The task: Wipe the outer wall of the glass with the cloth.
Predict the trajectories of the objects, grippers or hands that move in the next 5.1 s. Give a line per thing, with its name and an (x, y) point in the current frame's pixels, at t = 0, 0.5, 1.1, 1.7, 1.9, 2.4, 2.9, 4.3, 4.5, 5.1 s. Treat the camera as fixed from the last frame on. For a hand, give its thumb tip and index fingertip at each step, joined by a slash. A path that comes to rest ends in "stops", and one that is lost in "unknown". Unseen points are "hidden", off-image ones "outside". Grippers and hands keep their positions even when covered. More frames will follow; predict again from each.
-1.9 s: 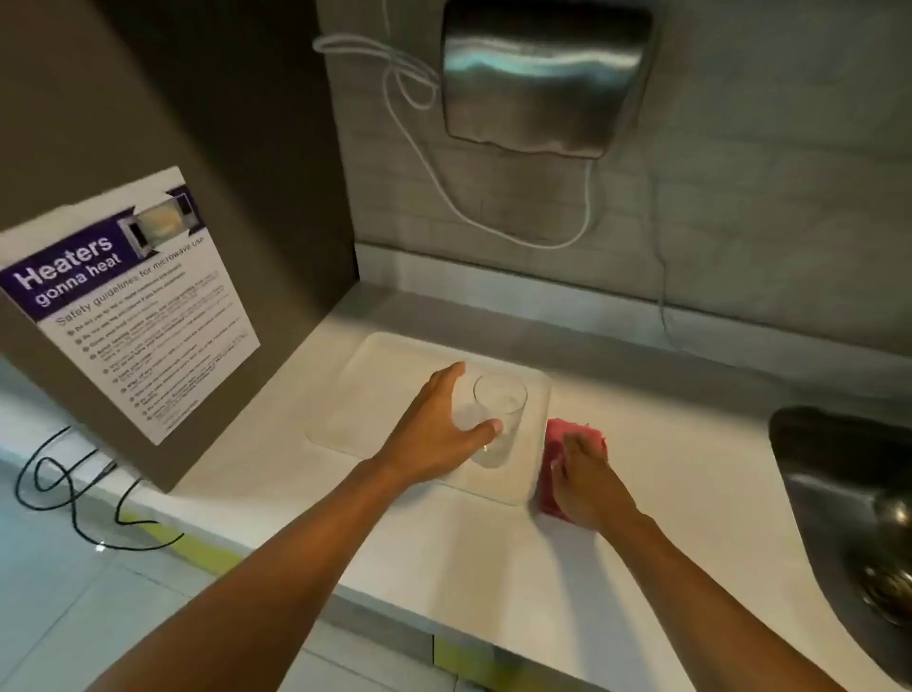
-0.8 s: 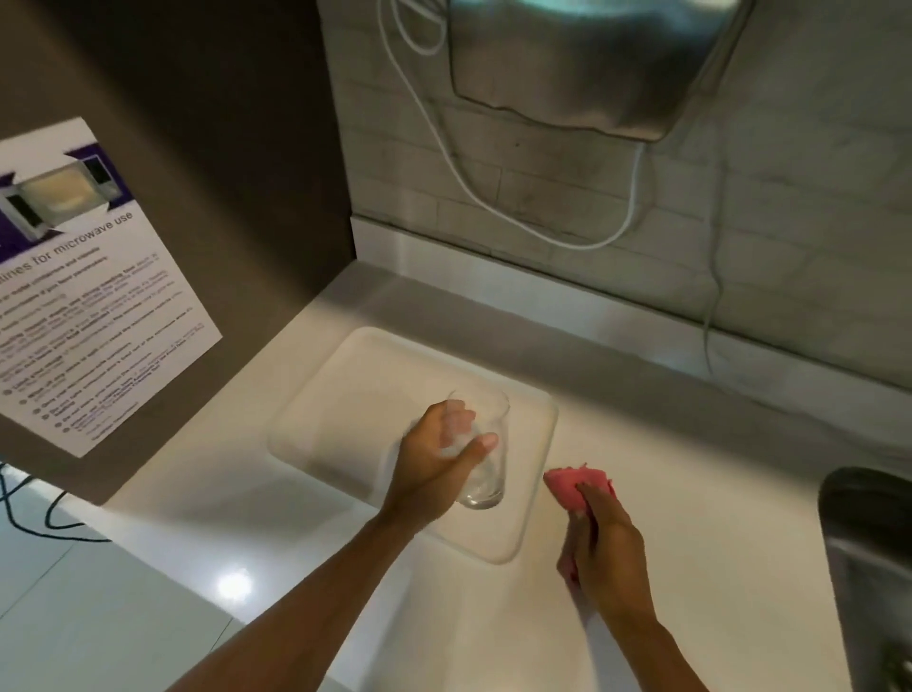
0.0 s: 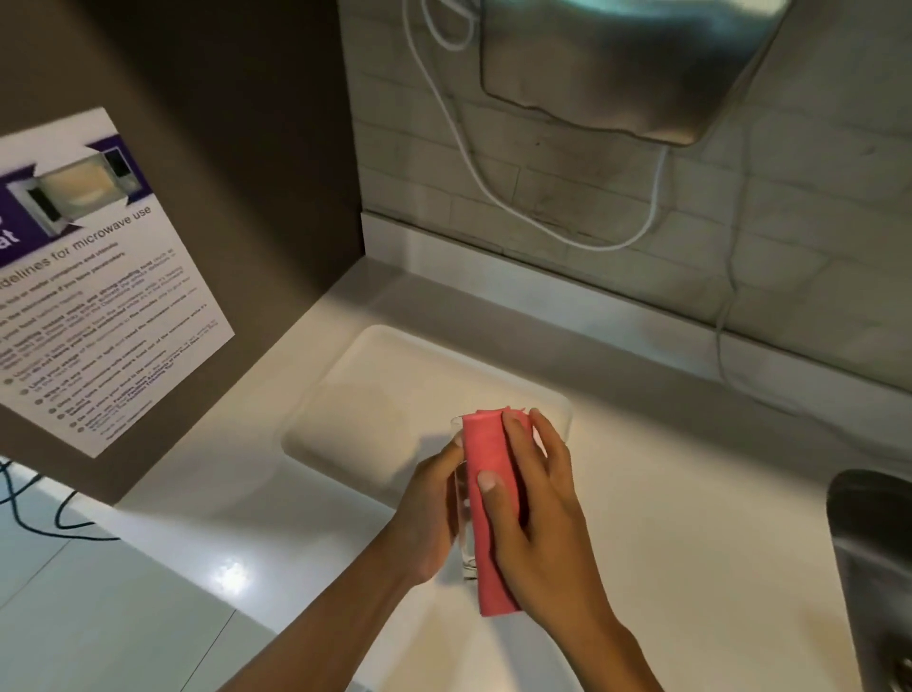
clear drinking glass: (469, 502) (452, 486) (456, 496) (468, 484) (463, 474) (479, 493) (465, 487) (438, 451) (440, 451) (432, 452)
pink cloth: (494, 507) (472, 501) (483, 481) (496, 471) (487, 498) (503, 470) (487, 490) (461, 517) (452, 488) (445, 485)
left hand: (461, 427)/(499, 432) (431, 411)/(476, 419) (432, 416)/(479, 433) (447, 409)/(487, 439) (437, 402)/(482, 429) (460, 418)/(504, 446) (441, 410)/(488, 426) (404, 394)/(455, 423) (408, 394)/(460, 423) (403, 394)/(451, 432)
right hand: (486, 472)/(508, 411) (462, 482)/(483, 406) (481, 447)/(489, 394) (494, 436)/(496, 391) (474, 474)/(482, 410) (504, 435)/(508, 383) (468, 499)/(478, 422) (454, 530)/(450, 463) (451, 507)/(449, 443) (455, 512)/(446, 448)

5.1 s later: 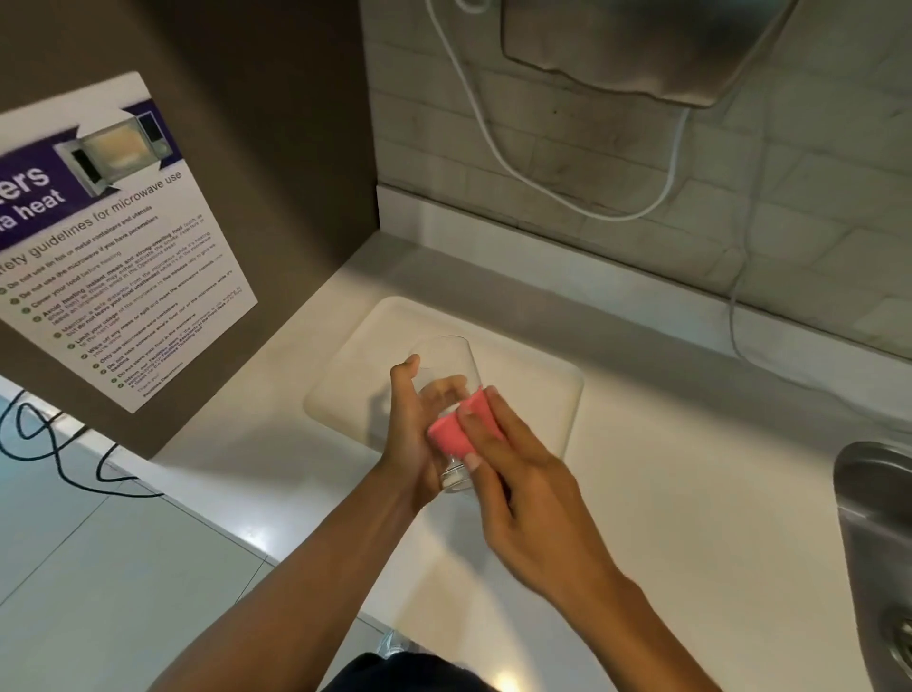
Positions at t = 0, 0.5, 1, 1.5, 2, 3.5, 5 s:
clear drinking glass: (450, 410) (454, 408) (490, 471) (482, 456) (471, 441) (462, 430) (494, 454)
pink cloth: (465, 435) (474, 457) (502, 388) (499, 407) (485, 397) (484, 454) (514, 412)
left hand: (422, 355)/(468, 392) (437, 360)/(451, 383) (478, 393)/(518, 414) (451, 390)/(501, 405) (446, 379)/(500, 391) (432, 375)/(481, 403) (473, 396)/(509, 423)
right hand: (473, 460)/(465, 401) (470, 485)/(482, 418) (506, 412)/(507, 353) (504, 425)/(502, 372) (492, 418)/(491, 366) (485, 459)/(480, 403) (520, 427)/(528, 377)

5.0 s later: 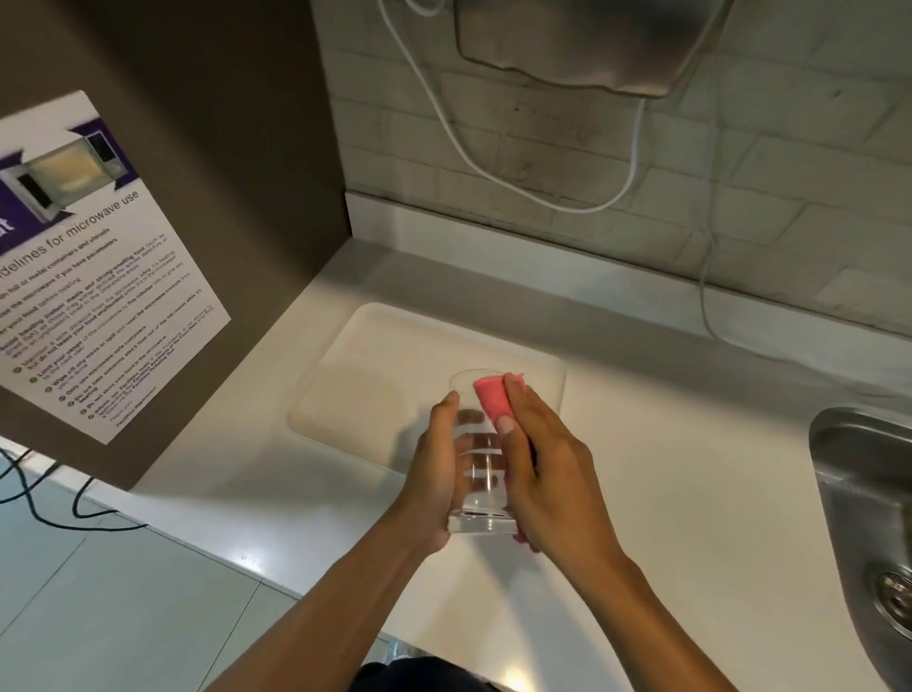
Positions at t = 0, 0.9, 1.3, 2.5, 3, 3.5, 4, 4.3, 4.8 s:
clear drinking glass: (482, 452) (466, 434) (464, 429) (470, 423) (455, 398) (446, 402) (450, 404) (459, 413) (464, 421)
pink cloth: (497, 408) (482, 407) (471, 410) (494, 418) (468, 409) (477, 463) (466, 432) (496, 476) (487, 458)
left hand: (457, 396)/(495, 420) (438, 375)/(485, 380) (433, 373)/(483, 379) (443, 363)/(483, 384) (417, 352)/(465, 374) (411, 361)/(451, 379) (414, 365)/(455, 384) (416, 369)/(473, 389) (454, 371)/(481, 397)
right hand: (504, 423)/(508, 373) (476, 417)/(485, 358) (480, 428)/(477, 368) (489, 387)/(490, 339) (470, 422)/(465, 369) (472, 444)/(467, 393) (467, 455)/(460, 400) (496, 445)/(490, 398) (489, 435)/(494, 384)

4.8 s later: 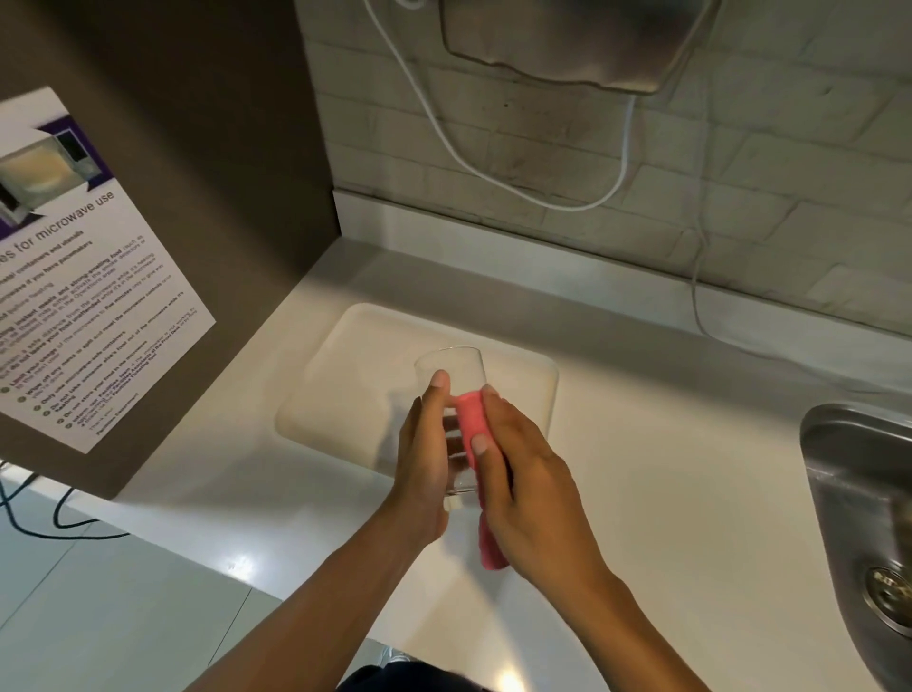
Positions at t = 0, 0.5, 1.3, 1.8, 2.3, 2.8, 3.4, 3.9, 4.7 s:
clear drinking glass: (455, 425) (473, 464) (472, 442) (459, 445) (475, 444) (453, 428) (449, 424) (438, 409) (440, 413)
pink cloth: (477, 464) (492, 449) (497, 434) (483, 483) (509, 448) (478, 455) (483, 465) (473, 470) (464, 475)
left hand: (444, 374)/(472, 399) (449, 404)/(500, 419) (447, 387)/(490, 412) (434, 395)/(483, 416) (444, 393)/(467, 412) (423, 375)/(467, 401) (411, 369)/(459, 399) (390, 359)/(441, 387) (414, 360)/(462, 390)
right hand: (479, 441)/(484, 388) (492, 401)/(494, 357) (496, 389)/(498, 346) (482, 443)/(480, 393) (508, 399)/(510, 355) (480, 411)/(483, 362) (483, 420)/(477, 373) (475, 423)/(478, 375) (467, 428)/(474, 373)

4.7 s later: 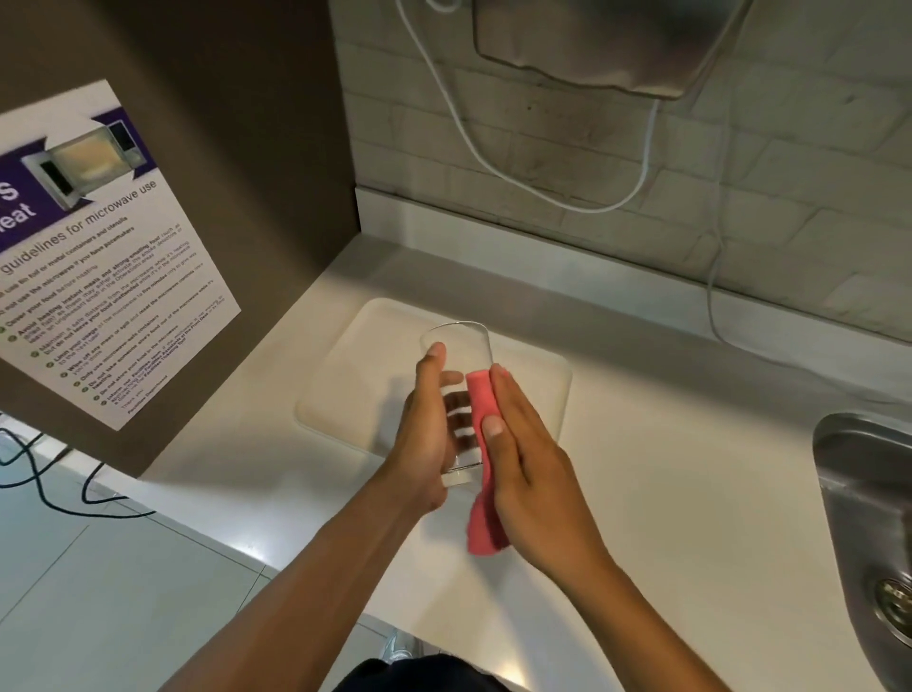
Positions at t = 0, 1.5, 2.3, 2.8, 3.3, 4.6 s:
clear drinking glass: (459, 404) (462, 416) (463, 421) (453, 416) (475, 422) (485, 400)
pink cloth: (484, 461) (501, 429) (494, 431) (497, 406) (515, 438) (520, 414)
left hand: (435, 350)/(480, 383) (461, 365)/(504, 383) (449, 377)/(489, 392) (472, 370)/(524, 386) (466, 377)/(503, 390) (466, 341)/(504, 365)
right hand: (489, 415)/(495, 364) (509, 376)/(477, 352) (503, 378)/(475, 347) (487, 427)/(470, 375) (528, 379)/(489, 357) (521, 340)/(520, 304)

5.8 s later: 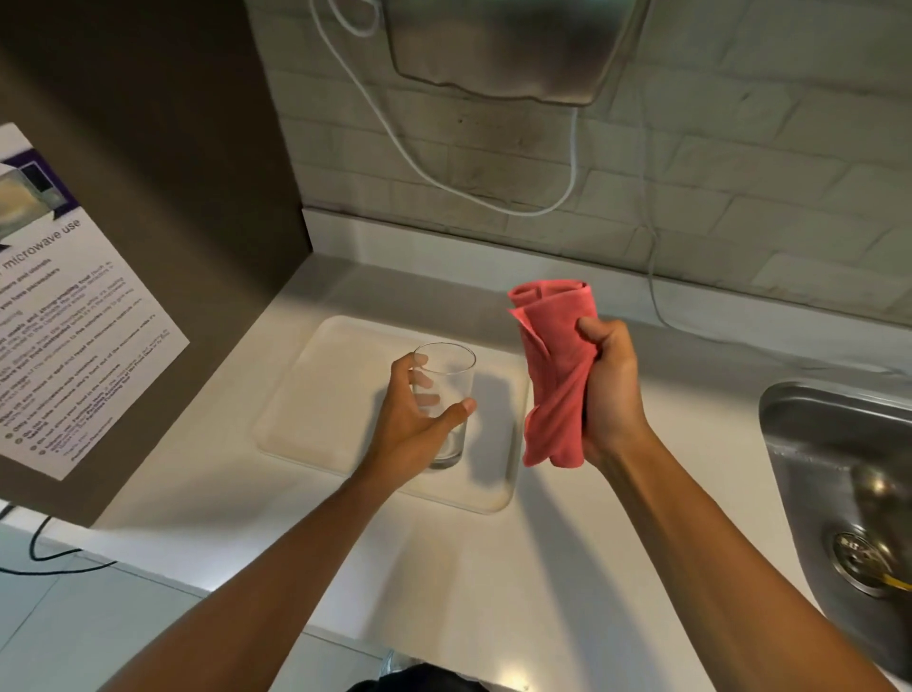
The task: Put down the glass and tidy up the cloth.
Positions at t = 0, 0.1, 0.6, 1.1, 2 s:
clear drinking glass: (443, 404) (443, 400) (448, 399) (457, 432) (457, 432)
pink cloth: (557, 371) (557, 371) (558, 404) (548, 415) (574, 400)
left hand: (470, 401)/(427, 359) (470, 403)/(427, 360) (454, 433)/(419, 360) (543, 402)/(548, 364) (562, 377)/(569, 368)
right hand: (577, 320)/(537, 323) (577, 322)/(530, 318) (577, 351)/(543, 345) (568, 371)/(553, 355) (624, 384)/(622, 378)

